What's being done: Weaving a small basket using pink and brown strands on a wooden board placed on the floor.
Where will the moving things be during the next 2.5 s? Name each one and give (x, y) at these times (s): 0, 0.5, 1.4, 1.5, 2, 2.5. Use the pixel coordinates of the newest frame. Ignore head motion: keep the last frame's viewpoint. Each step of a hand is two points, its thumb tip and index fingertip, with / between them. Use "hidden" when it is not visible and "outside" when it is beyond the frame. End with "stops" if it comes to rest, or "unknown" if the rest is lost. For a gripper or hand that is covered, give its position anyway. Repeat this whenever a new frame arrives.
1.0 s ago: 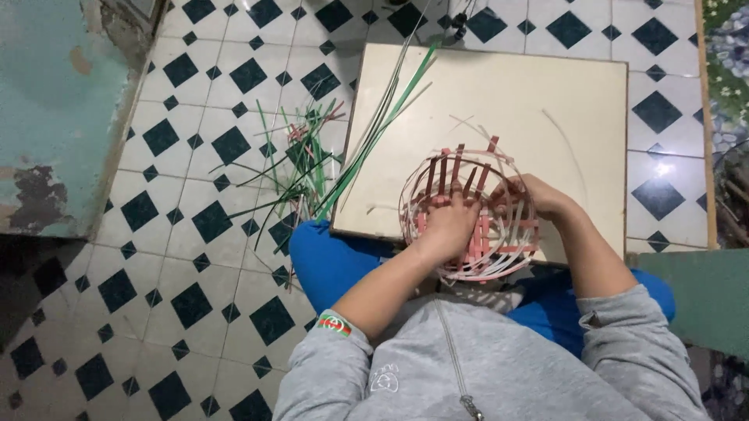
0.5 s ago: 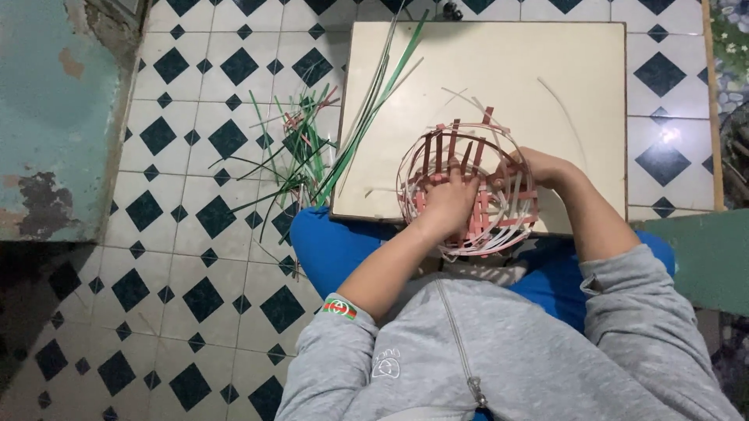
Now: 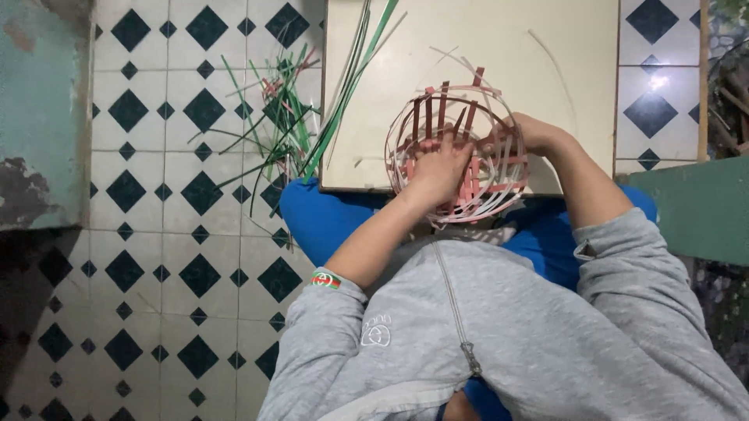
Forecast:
left hand: (448, 192)/(467, 149) (483, 167)/(474, 159) (484, 179)/(477, 152) (485, 179)/(477, 154) (481, 177)/(477, 155) (480, 174)/(473, 147)
right hand: (486, 153)/(492, 150) (489, 152)/(487, 143) (483, 151)/(488, 148) (483, 153)/(487, 152) (481, 152)/(484, 151) (471, 139)/(472, 134)

